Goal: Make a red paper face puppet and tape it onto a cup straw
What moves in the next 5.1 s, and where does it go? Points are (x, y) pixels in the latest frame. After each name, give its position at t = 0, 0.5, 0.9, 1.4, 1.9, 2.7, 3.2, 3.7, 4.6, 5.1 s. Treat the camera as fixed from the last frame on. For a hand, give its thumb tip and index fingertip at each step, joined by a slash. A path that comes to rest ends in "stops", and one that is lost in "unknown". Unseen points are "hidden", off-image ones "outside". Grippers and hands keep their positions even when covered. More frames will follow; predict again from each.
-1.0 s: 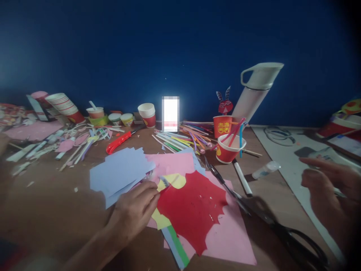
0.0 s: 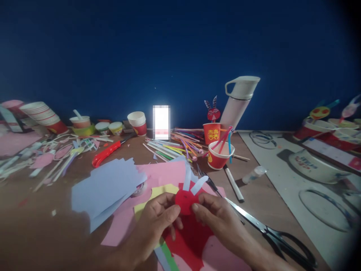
red paper face puppet with blue antennae: (186, 202) (179, 217) (168, 200) (154, 180) (149, 178) (164, 193) (171, 201) (175, 206) (179, 201) (178, 205)
left hand: (181, 206)/(182, 207) (178, 214)/(175, 219) (164, 197)/(161, 202) (153, 182)/(150, 186) (148, 178)/(145, 184) (162, 191)/(158, 198) (168, 198)/(165, 199) (172, 203)/(168, 205) (167, 198)/(169, 199) (166, 197)/(167, 203)
right hand: (192, 204)/(198, 218) (187, 219)/(194, 232) (194, 204)/(192, 212) (183, 244)/(182, 247) (178, 244)/(188, 249) (179, 241)/(188, 246) (184, 236)/(185, 240) (192, 218)/(186, 209) (195, 215)/(188, 203) (193, 215)/(186, 207)

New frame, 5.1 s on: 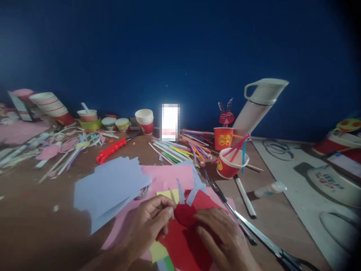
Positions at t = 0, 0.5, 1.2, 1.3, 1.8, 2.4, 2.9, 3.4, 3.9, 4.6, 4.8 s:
red paper face puppet with blue antennae: (185, 215) (185, 215) (185, 216) (184, 219) (183, 222) (179, 214) (160, 190) (166, 194) (171, 199) stops
left hand: (173, 207)/(173, 211) (173, 207)/(173, 212) (171, 201)/(172, 196) (172, 202)/(174, 200) (177, 210)/(175, 221) (173, 206)/(168, 220) (154, 187)/(152, 196) (161, 191)/(159, 200) (164, 194)/(162, 204) stops
right hand: (201, 229)/(194, 218) (202, 227)/(194, 219) (204, 231)/(196, 219) (204, 234)/(196, 222) (203, 237)/(194, 225) (205, 230)/(196, 219) (215, 204)/(210, 204) (227, 195)/(221, 190) (220, 200)/(214, 200) (207, 212)/(211, 200) (212, 208)/(213, 203)

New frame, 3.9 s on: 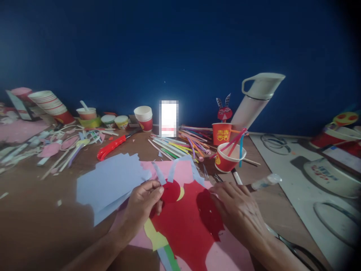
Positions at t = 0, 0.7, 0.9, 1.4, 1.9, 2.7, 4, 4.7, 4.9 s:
red paper face puppet with blue antennae: (170, 191) (170, 191) (170, 191) (170, 191) (168, 188) (162, 184) (161, 184) (164, 187) (166, 187)
red paper sheet with cut edges: (190, 222) (190, 222) (189, 222) (193, 220) (199, 215) (201, 212) (190, 219) (190, 215) (189, 215)
left hand: (163, 187)/(162, 196) (164, 187)/(162, 196) (163, 187)/(162, 196) (162, 187)/(163, 196) (160, 184)/(158, 194) (158, 182)/(157, 190) (158, 180)/(155, 188) (159, 182)/(158, 189) (160, 184)/(159, 189)
right hand: (218, 192)/(212, 192) (205, 204)/(209, 193) (209, 201)/(211, 196) (213, 190)/(217, 197) (218, 184)/(224, 189) (225, 183)/(229, 188) (213, 189)/(209, 186) (216, 187)/(211, 182) (214, 191)/(209, 184)

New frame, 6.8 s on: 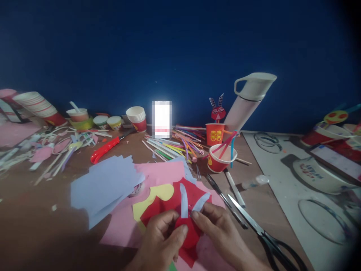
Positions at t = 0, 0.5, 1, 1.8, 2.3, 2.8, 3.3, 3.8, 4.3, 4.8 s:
red paper face puppet with blue antennae: (187, 230) (185, 231) (183, 233) (183, 233) (182, 233) (182, 234) (183, 237) stops
left hand: (191, 224)/(185, 236) (187, 223)/(179, 237) (185, 222)/(181, 235) (183, 220)/(181, 235) (183, 220)/(179, 235) (182, 222)/(176, 235) (183, 228)/(176, 241) (184, 227)/(177, 241) (184, 227)/(178, 240) (186, 227)/(182, 237)
right hand: (192, 213)/(200, 227) (190, 216)/(193, 226) (192, 216)/(192, 222) (193, 218)/(191, 220) (193, 218)/(191, 221) (196, 215)/(194, 217) (193, 218)/(192, 224) (191, 217)/(190, 221) (190, 217)/(191, 222) (191, 217)/(193, 218)

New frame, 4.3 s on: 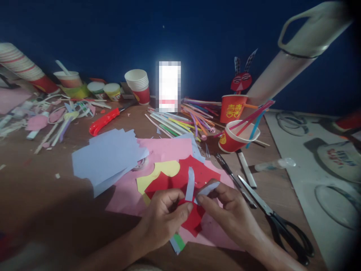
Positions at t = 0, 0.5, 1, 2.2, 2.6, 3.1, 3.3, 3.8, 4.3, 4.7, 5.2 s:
red paper face puppet with blue antennae: (190, 214) (191, 213) (188, 214) (178, 195) (187, 199) (192, 197) (189, 195) stops
left hand: (191, 204)/(184, 215) (193, 204)/(188, 213) (192, 202)/(189, 211) (177, 188)/(174, 189) (188, 204)/(197, 190) (186, 194)/(185, 194) (188, 192)/(183, 199) (187, 192)/(183, 197) (186, 191)/(182, 196) stops
right hand: (198, 195)/(198, 199) (199, 195)/(201, 196) (199, 197)/(200, 193) (206, 191)/(201, 189) (195, 209)/(192, 189) (195, 191)/(194, 199) (195, 196)/(193, 194) (193, 193)/(200, 203) (193, 193)/(200, 204) (193, 194)/(200, 204) (197, 191)/(203, 201)

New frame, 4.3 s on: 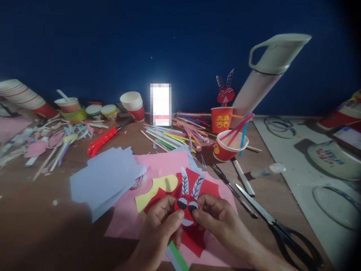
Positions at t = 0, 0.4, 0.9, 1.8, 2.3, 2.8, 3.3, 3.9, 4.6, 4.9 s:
red paper face puppet with blue antennae: (187, 211) (185, 215) (186, 212) (181, 222) (182, 215) (183, 209) (183, 206) (173, 195) hidden hidden
right hand: (191, 210)/(200, 220) (191, 211)/(200, 220) (195, 207)/(203, 217) (188, 219)/(196, 226) unknown

